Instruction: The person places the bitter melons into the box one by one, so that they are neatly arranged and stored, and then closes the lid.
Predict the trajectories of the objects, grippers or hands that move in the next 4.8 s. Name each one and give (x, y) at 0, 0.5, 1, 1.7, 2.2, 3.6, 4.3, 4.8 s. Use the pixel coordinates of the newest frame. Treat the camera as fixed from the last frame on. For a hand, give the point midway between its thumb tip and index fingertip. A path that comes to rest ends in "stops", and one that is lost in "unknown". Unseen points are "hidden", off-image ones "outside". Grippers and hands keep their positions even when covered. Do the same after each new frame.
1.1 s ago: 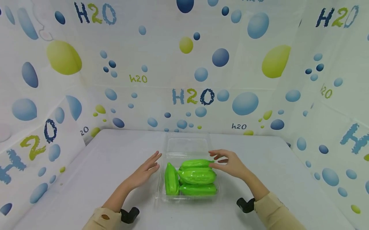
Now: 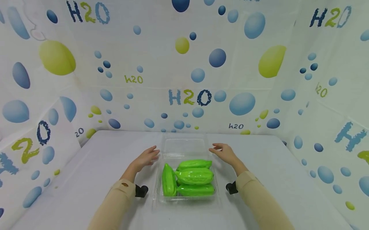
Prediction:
clear plastic hinged box lid: (184, 145) (184, 145) (185, 142) (186, 136) (187, 148) (188, 177) stops
left hand: (153, 149) (157, 150) (157, 148) (156, 151) (155, 158) (151, 164) (149, 195) (153, 194)
right hand: (207, 147) (205, 151) (204, 151) (206, 153) (208, 157) (217, 167) (217, 191) (218, 193)

